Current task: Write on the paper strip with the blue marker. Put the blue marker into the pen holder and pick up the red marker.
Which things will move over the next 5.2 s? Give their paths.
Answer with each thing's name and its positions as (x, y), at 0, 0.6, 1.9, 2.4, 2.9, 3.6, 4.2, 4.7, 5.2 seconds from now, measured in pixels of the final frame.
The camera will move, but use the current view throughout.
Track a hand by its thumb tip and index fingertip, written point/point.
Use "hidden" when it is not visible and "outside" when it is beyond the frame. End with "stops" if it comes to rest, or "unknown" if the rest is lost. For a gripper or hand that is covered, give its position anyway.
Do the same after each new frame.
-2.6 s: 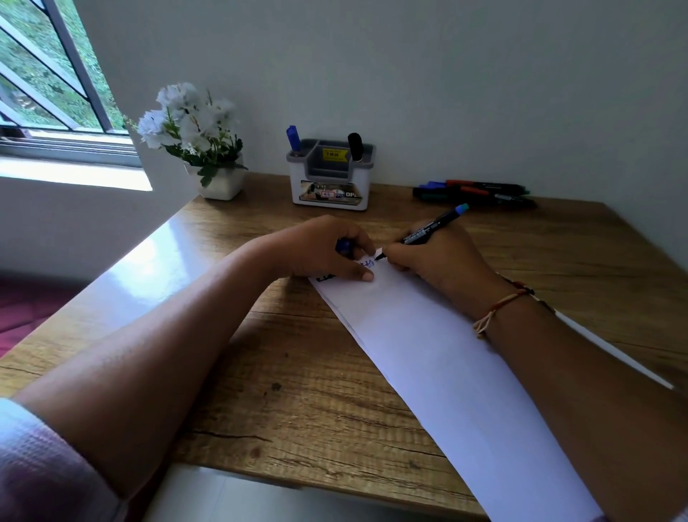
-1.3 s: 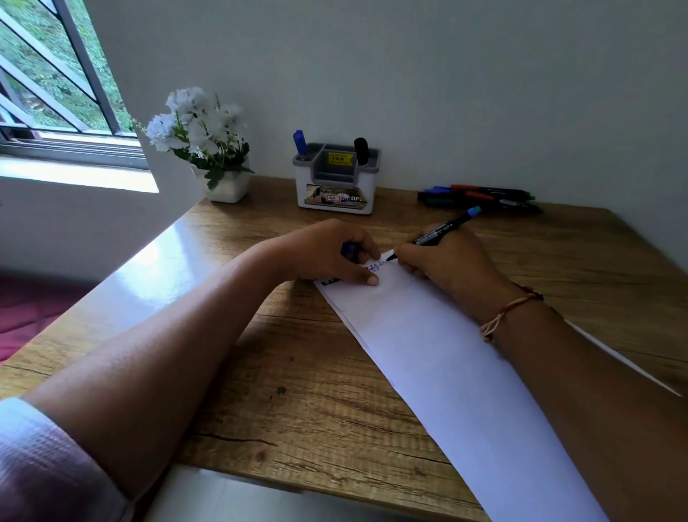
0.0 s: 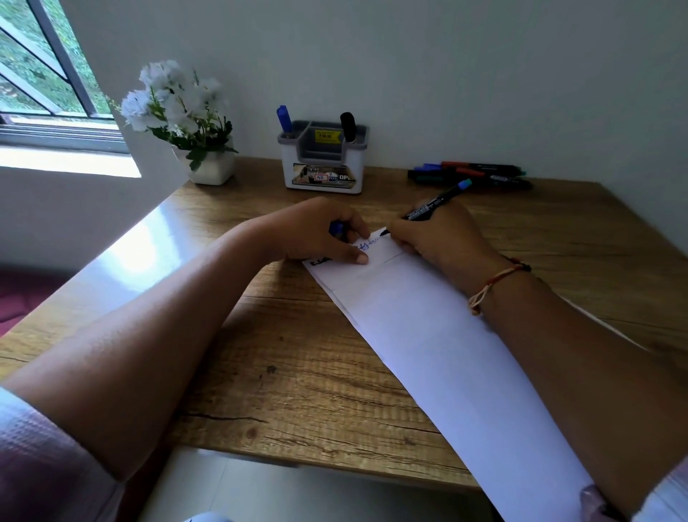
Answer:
blue marker with black barrel: (428, 209) (432, 205) (416, 187) (415, 195) (403, 198) (401, 195) (308, 132) (324, 112) hidden
blue marker cap: (338, 229) (338, 228) (336, 182) (340, 197) (343, 199) (358, 195) (274, 130) (296, 107) hidden
left hand: (363, 257)/(369, 235) (366, 259)/(372, 236) (345, 176)/(351, 166) (340, 183)/(342, 186) (343, 183)/(349, 193) (352, 192)/(358, 190) (287, 129)/(283, 119) (307, 113)/(297, 97) (338, 146)/(340, 137)
right hand: (393, 223)/(400, 229) (396, 220)/(402, 227) (419, 162)/(393, 177) (411, 176)/(388, 190) (399, 185)/(388, 191) (388, 190)/(387, 192) (359, 242)/(356, 237) (351, 250)/(345, 244) (357, 248)/(351, 244)

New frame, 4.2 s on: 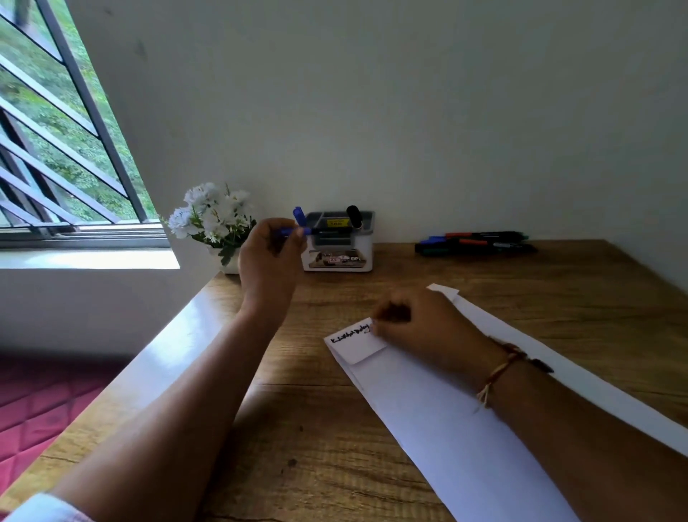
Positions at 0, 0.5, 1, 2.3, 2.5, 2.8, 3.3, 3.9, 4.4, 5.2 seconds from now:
blue marker with black barrel: (318, 231) (331, 212) hidden (328, 228) stops
blue marker cap: (290, 232) (308, 211) hidden (328, 224) stops
red marker with black barrel: hidden hidden hidden (476, 235) (479, 230) (413, 289) (440, 270) (450, 284) (450, 284) (455, 281)
red marker cap: hidden hidden hidden (454, 235) (465, 222) (417, 253) (404, 296) (404, 292) (399, 292) (370, 306)
left hand: (301, 232)/(297, 225) (317, 214)/(308, 204) (346, 239)/(346, 231) (402, 308)/(398, 302) (402, 309)/(398, 302) (402, 315)/(400, 303) (393, 306)/(399, 285) (402, 298)/(397, 299) (392, 295)/(400, 300) (388, 346)/(399, 309)
right hand: (370, 323)/(368, 318) (365, 331)/(359, 324) (370, 329)/(364, 324) (484, 247)/(488, 237) (474, 229)/(479, 224) (426, 250)/(406, 235) (412, 275)/(396, 291) (405, 271)/(402, 290) (412, 277)/(395, 288) (419, 272)/(410, 293)

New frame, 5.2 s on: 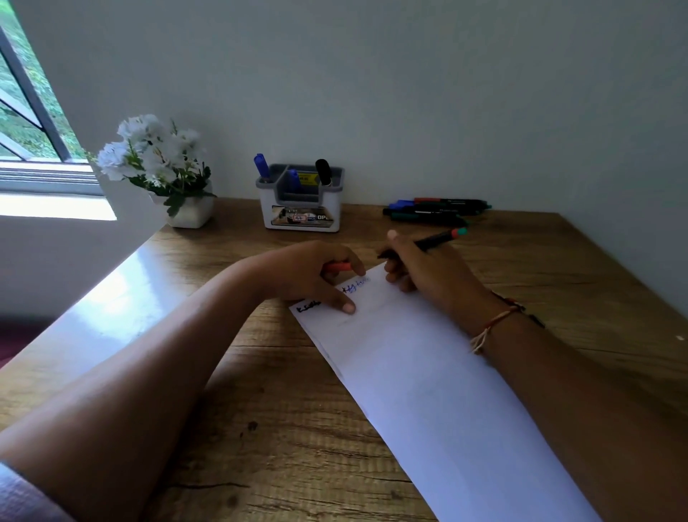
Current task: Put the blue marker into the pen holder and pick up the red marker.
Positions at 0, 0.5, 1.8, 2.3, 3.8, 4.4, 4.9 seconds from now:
right hand: (390, 232)/(380, 254) (389, 266)/(387, 270) (385, 264)/(392, 271) (384, 262)/(390, 270) (391, 261)/(402, 271) (389, 261)/(399, 270) (393, 254)/(398, 263)

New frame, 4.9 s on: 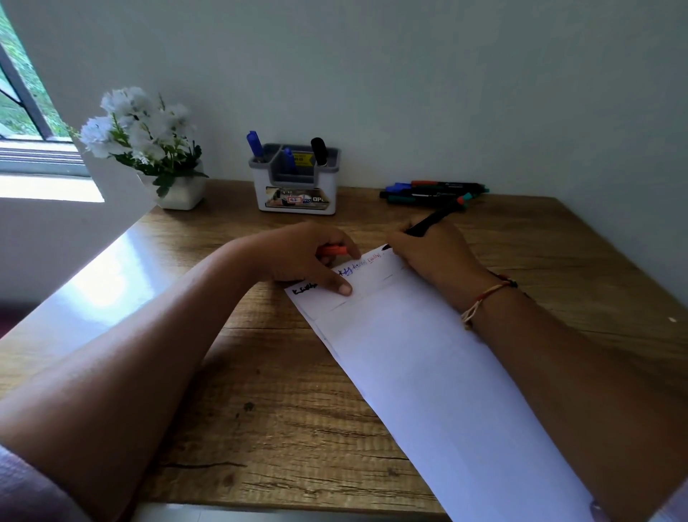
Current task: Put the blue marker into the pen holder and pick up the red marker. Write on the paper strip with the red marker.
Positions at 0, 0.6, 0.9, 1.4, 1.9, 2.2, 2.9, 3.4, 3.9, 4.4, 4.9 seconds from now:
red marker with black barrel: (429, 222) (411, 228) (411, 226) (397, 230) (384, 230) (374, 238) (370, 238) (327, 156) (281, 107) (294, 128) (322, 141)
red marker cap: (334, 251) (334, 249) (335, 249) (332, 250) (332, 244) (334, 246) (329, 246) (297, 166) (259, 73) (290, 110) (326, 132)
left hand: (351, 287)/(362, 253) (350, 288)/(357, 243) (349, 287)/(355, 245) (348, 286)/(354, 248) (349, 285)/(351, 249) (351, 287)/(356, 245) (349, 286)/(351, 244) (296, 165)/(294, 169) (271, 81)/(265, 84) (292, 110)/(277, 104) (350, 239)/(360, 228)
right hand: (391, 236)/(395, 245) (387, 218)/(375, 237) (388, 214)/(378, 230) (370, 225)/(374, 231) (386, 215)/(366, 223) (370, 233)/(363, 235) (362, 233)/(356, 228) (350, 274)/(351, 264) (348, 272)/(348, 266) (348, 272)/(347, 265) (351, 267)/(347, 257)

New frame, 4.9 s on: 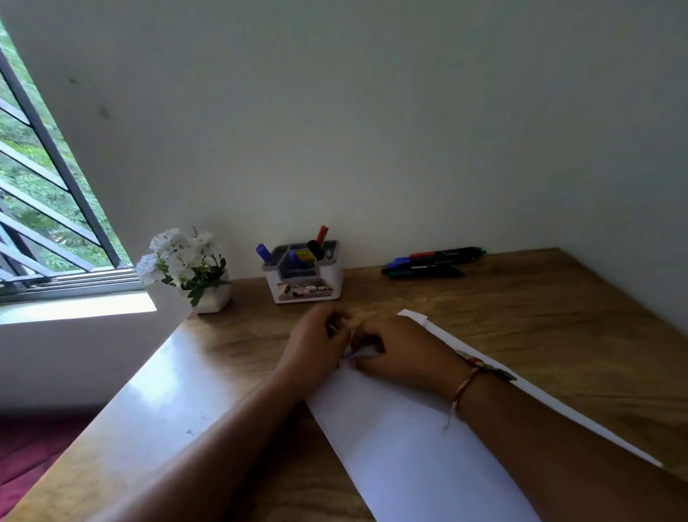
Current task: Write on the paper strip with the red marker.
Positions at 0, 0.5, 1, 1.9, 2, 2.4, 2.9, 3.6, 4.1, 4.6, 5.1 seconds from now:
green marker with black barrel: (426, 273) (426, 273) (426, 273) (425, 288) (426, 289) (405, 280) (400, 301) (409, 309) (418, 301) (428, 305) (420, 303)
green marker cap: (399, 276) (399, 276) (399, 276) (394, 285) (393, 288) (373, 298) (377, 331) (374, 328) (371, 323) (356, 335) (358, 340)
left hand: (347, 326)/(354, 315) (374, 349)/(384, 330) (374, 348)/(391, 329) (372, 350)/(388, 332) (372, 351)/(388, 332) (371, 355)/(383, 336) (372, 355)/(376, 334) (369, 339)/(371, 335) (365, 336)/(373, 315) (373, 347)/(373, 332) (374, 346)/(376, 334)
right hand: (349, 353)/(347, 343) (437, 306)/(444, 298) (434, 294)/(449, 265) (435, 290)/(438, 284) (435, 291)/(437, 286) (418, 262)/(415, 268) (408, 274)/(401, 281) (373, 310)/(372, 323) (391, 297)/(374, 313) (389, 315)/(388, 317) (391, 322)/(396, 331)

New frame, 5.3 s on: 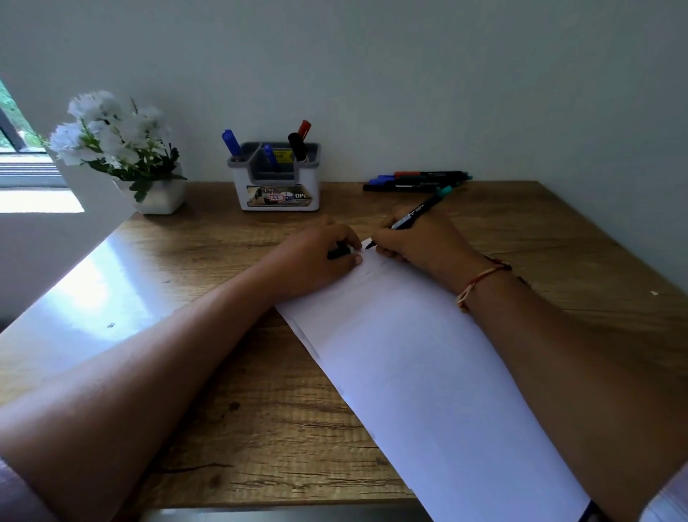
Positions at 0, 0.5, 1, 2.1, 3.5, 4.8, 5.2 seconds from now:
green marker with black barrel: (413, 215) (414, 213) (415, 215) (417, 212) (421, 209) (427, 208) (428, 207)
right hand: (377, 233)/(382, 241) (379, 232)/(385, 241) (380, 233)/(385, 243) (384, 233)/(387, 245) (386, 227)/(390, 241) (391, 224)/(394, 237) (391, 223)/(392, 233)

